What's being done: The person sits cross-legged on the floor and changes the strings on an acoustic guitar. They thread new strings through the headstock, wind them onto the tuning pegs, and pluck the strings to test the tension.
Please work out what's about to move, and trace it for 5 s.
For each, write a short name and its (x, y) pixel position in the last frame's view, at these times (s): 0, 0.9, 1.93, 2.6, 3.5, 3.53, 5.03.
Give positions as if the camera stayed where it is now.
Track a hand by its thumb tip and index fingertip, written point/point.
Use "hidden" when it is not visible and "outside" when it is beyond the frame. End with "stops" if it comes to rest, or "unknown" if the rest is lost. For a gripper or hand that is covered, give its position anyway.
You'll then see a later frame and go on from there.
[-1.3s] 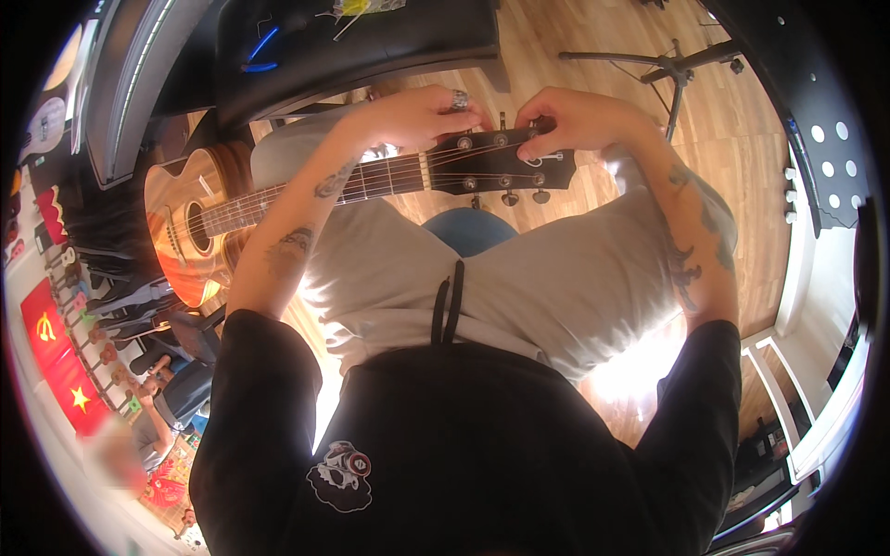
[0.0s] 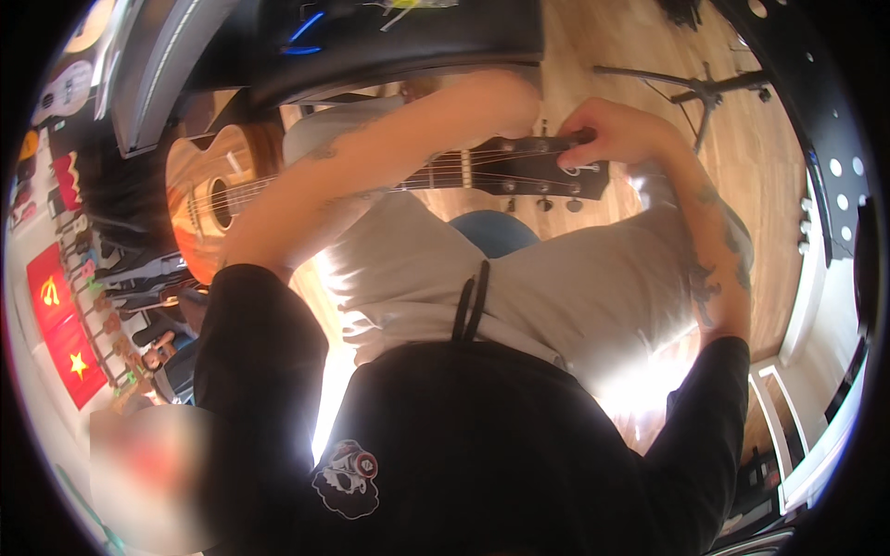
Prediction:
wooden acoustic guitar: (248, 197) (251, 195) (263, 198) (264, 194) (281, 156) (283, 152) (339, 107)
left hand: (538, 136)/(506, 121) (532, 121)/(531, 137) (271, 189)/(265, 176) (274, 193)/(254, 188) (314, 212)/(332, 202) (310, 207)/(332, 195) (308, 234)/(325, 220)
right hand: (569, 164)/(567, 152) (574, 167)/(573, 154) (579, 164)/(573, 152) (577, 164)/(566, 153) (611, 146)/(606, 159) (613, 145)/(607, 155) (646, 51)/(628, 50)

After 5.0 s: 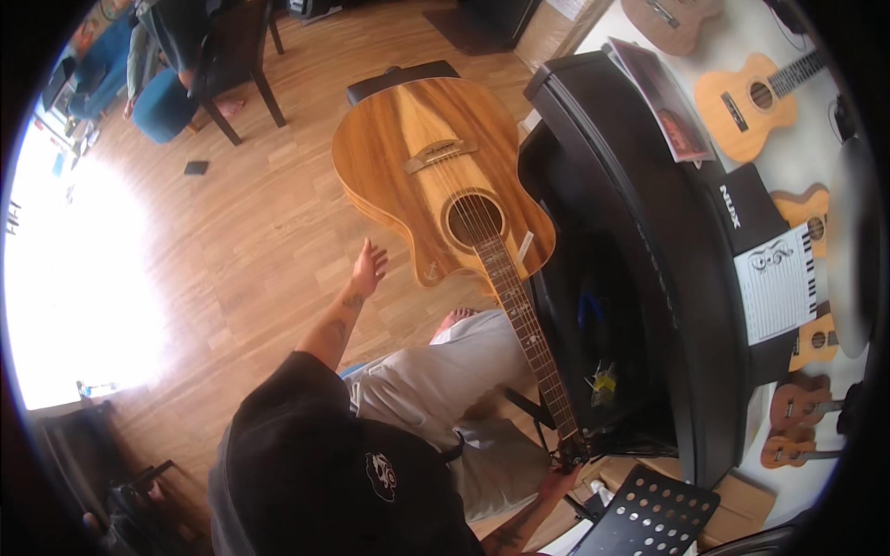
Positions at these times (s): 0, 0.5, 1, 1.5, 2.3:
wooden acoustic guitar: (491, 254) (503, 263) (497, 272) (481, 266) (484, 223)
left hand: (370, 241)/(378, 246) (395, 210)/(409, 213) (388, 212)/(405, 216) (322, 204)/(350, 192) (329, 170)/(340, 162)
right hand: (583, 465)/(578, 454) (586, 463)/(582, 454) (584, 469)/(582, 461) (581, 468)/(579, 458) (615, 431)/(609, 420)

